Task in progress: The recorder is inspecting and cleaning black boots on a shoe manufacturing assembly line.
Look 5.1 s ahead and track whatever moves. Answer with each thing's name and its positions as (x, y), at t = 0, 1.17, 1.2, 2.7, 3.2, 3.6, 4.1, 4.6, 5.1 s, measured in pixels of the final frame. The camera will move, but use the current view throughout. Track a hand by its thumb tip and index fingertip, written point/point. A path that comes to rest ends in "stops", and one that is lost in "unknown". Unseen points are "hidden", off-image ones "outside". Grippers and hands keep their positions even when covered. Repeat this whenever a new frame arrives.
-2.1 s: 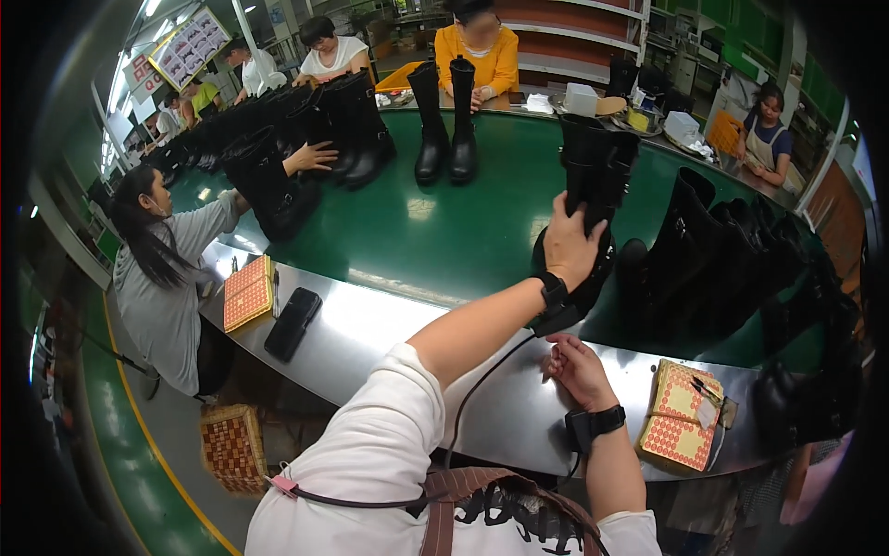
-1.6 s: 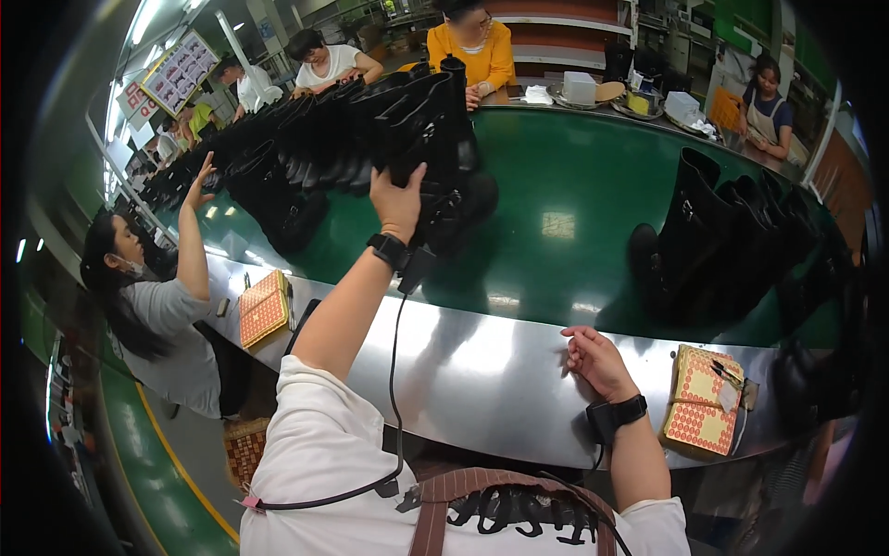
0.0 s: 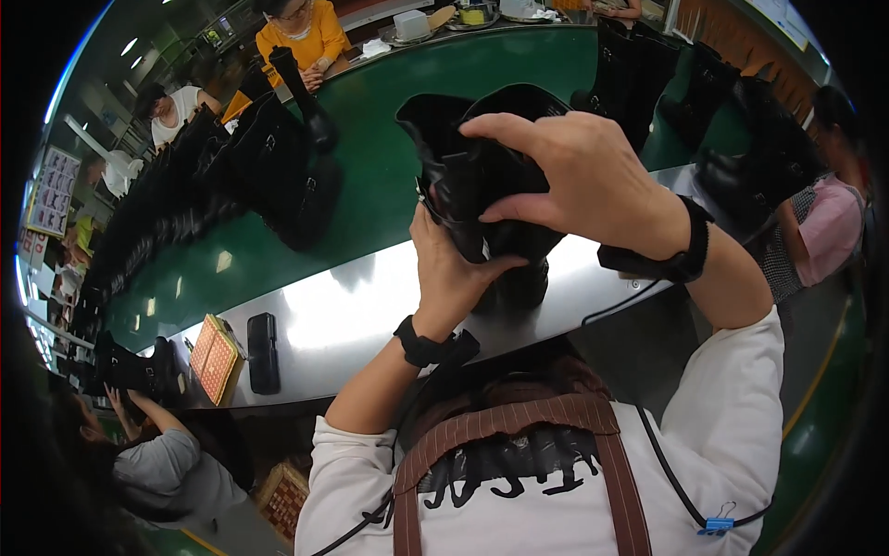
black quilted tall boot: (451, 174) (396, 292) (395, 296) (429, 213) (375, 227) stops
black quilted tall boot: (521, 167) (630, 174) (630, 174) (630, 174) (630, 174) (626, 176) (613, 173) (612, 167) (617, 156)
left hand: (512, 256)/(442, 180) (395, 453)/(426, 404) (390, 457)/(421, 410) (468, 308)/(455, 289) (445, 298)/(421, 284) (502, 313)/(488, 316) (574, 257)/(565, 260) (573, 254)/(572, 271) (597, 162)/(618, 197)
right hand: (510, 182)/(495, 112) (429, 223)/(418, 203) (430, 223)/(421, 207) (477, 236)/(478, 272) (626, 247)/(671, 210) (591, 261)/(612, 227) (591, 262)/(590, 235) (588, 264)/(584, 241) (583, 265)/(583, 235)

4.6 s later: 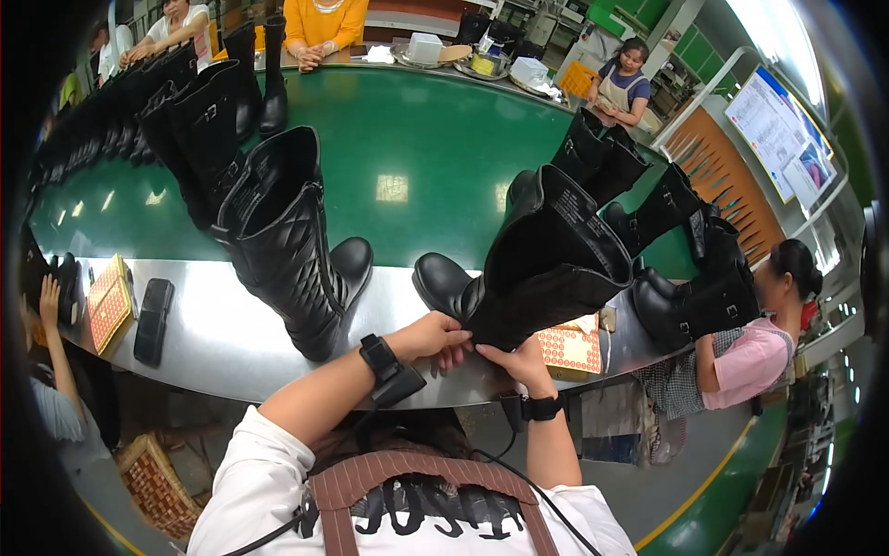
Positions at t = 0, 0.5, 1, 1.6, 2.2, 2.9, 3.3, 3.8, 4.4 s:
black quilted tall boot: (288, 250) (288, 250) (300, 244) (328, 314) (355, 173) (355, 150) (357, 154) (358, 156) (372, 151)
black quilted tall boot: (539, 264) (546, 260) (505, 259) (434, 331) (423, 195) (430, 153) (432, 159) (437, 158) (452, 154)
left hand: (470, 334)/(463, 349) (519, 270)/(527, 309) (326, 347)/(288, 299) (314, 220)/(332, 206) (329, 221)/(374, 215) (311, 225)/(342, 217) (313, 224)/(341, 218) (316, 228)/(339, 221) (323, 226)/(357, 217)
right hand: (481, 348)/(485, 324) (476, 347)/(486, 318) (454, 346)/(462, 313) (453, 244)/(441, 213) (434, 242)/(400, 236) (455, 238)/(431, 229) (457, 236)/(436, 229) (459, 237)/(439, 230) (461, 246)/(433, 231)

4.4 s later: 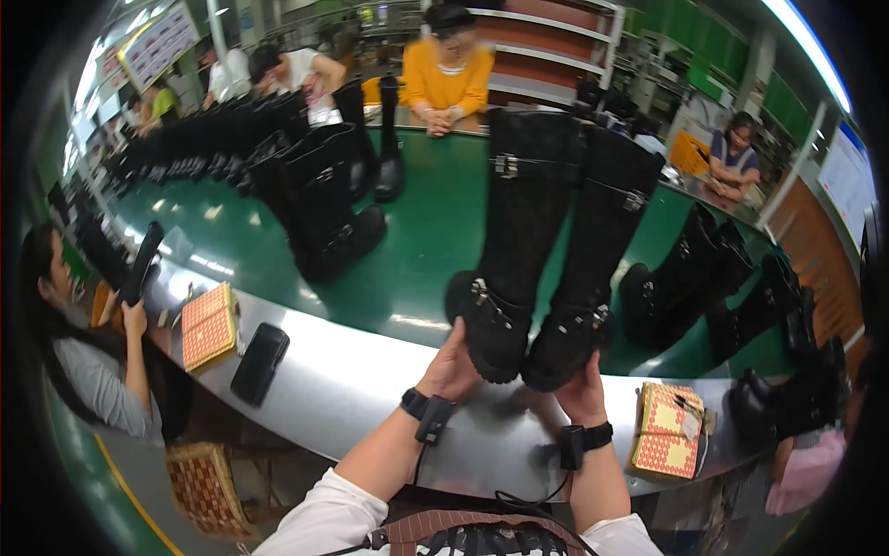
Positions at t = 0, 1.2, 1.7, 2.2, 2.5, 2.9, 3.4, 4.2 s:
black quilted tall boot: (514, 243) (561, 208) (560, 159) stops
black quilted tall boot: (594, 257) (601, 180) (527, 163) stops
black quilted tall boot: (670, 275) (670, 275) (670, 275) (670, 275) (672, 279) (644, 323) (499, 333) (513, 463)
black quilted tall boot: (708, 285) (708, 285) (708, 285) (708, 285) (701, 291) (693, 346) (691, 379) (690, 379)
left hand: (460, 318)/(493, 310) (437, 327)/(454, 328) (444, 341)/(456, 341) (440, 328)/(453, 331) (442, 324)/(452, 328) (555, 427)/(538, 335) (498, 411)/(499, 366) outside
right hand: (594, 354)/(567, 333) (539, 244)/(572, 222) (512, 230)/(527, 203) (615, 277)/(636, 232) (696, 255)/(710, 255) (662, 364)/(692, 323) (737, 385)/(755, 347) (558, 406)/(567, 372)

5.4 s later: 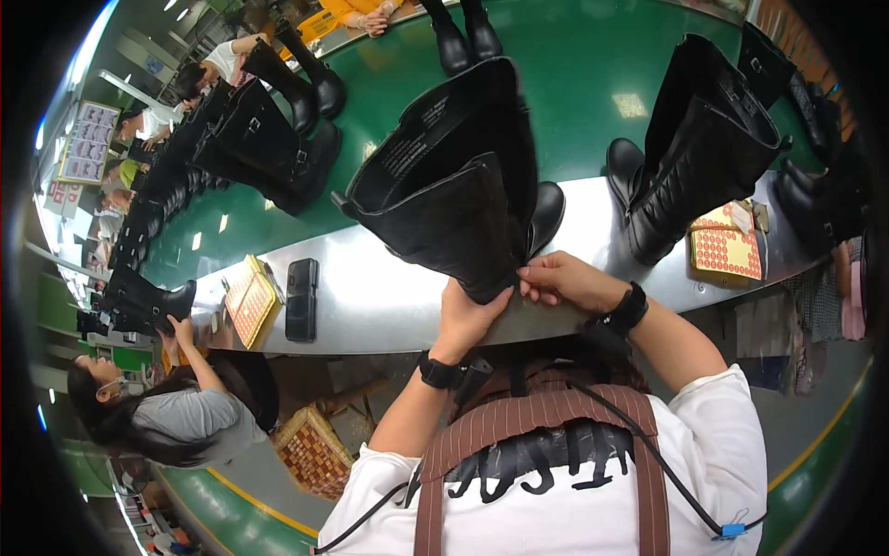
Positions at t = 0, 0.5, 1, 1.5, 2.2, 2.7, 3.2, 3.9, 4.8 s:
black quilted tall boot: (458, 188) (443, 199) (421, 189) (421, 189) (421, 189) (432, 166) (535, 253) (469, 90) (463, 88)
black quilted tall boot: (692, 153) (692, 153) (680, 149) (662, 155) (649, 162) (564, 137) (612, 239) (536, 79) (535, 66)
left hand: (506, 293)/(488, 267) (493, 277)/(471, 260) (572, 276)/(556, 267) (611, 250)/(607, 261) (582, 288)/(574, 288) (499, 250)/(469, 228) (446, 169)/(476, 150) (451, 171)/(485, 152) (443, 171)/(462, 157)
right hand: (519, 270)/(527, 293) (559, 260)/(571, 239) (638, 242)/(659, 203) (626, 264)/(629, 236) (623, 273)/(620, 232) (539, 256)/(551, 205) (583, 150)/(553, 137) (585, 156)/(555, 154) (588, 149)/(570, 148)

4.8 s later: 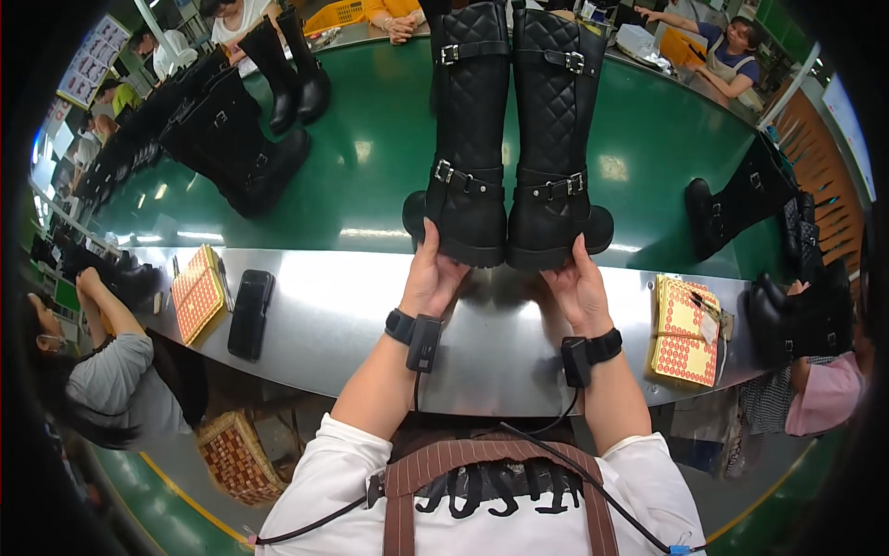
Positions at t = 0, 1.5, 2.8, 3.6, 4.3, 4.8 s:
black quilted tall boot: (469, 136) (586, 60) stops
black quilted tall boot: (554, 139) (623, 38) (536, 57) stops
black quilted tall boot: (740, 197) (740, 197) (740, 197) (740, 197) (741, 209) (726, 186)
black quilted tall boot: hidden hidden hidden (786, 208) (776, 178) (758, 205)
left hand: (425, 222)/(447, 209) (478, 260)/(490, 259) (475, 249)/(485, 254) (478, 248)/(488, 251) (476, 252)/(486, 255) (517, 273)/(514, 257)
right hand: (579, 236)/(560, 229) (553, 86)/(587, 72) (730, 175)/(748, 155) (601, 258)/(614, 227) (781, 217)/(795, 194) (767, 186)/(777, 157)

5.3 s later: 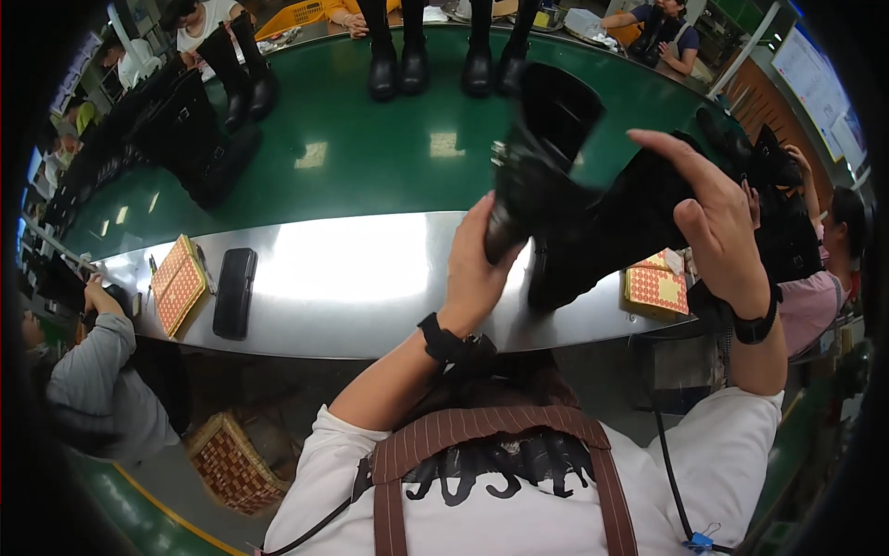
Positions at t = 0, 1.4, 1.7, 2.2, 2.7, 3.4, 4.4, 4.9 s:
black quilted tall boot: (539, 160) (502, 344) (492, 345) (396, 176) (361, 201) (382, 198) (356, 207) (356, 207)
black quilted tall boot: (611, 229) (648, 220) (648, 220) (648, 220) (648, 220) (648, 220) (641, 217) (638, 216)
left hand: (518, 244)/(491, 196) (464, 346)/(476, 332) (459, 349)/(469, 337) (423, 260)/(405, 242) (410, 300)/(385, 259) (426, 303)/(392, 267) (573, 287)/(560, 278) (584, 283)/(580, 301)
right hand: (650, 205)/(645, 139) (456, 239)/(463, 200) (459, 230)/(466, 186) (502, 283)/(495, 257) (440, 284)/(446, 278) (492, 198)/(491, 250) (597, 284)/(604, 268) (590, 296)/(596, 275)

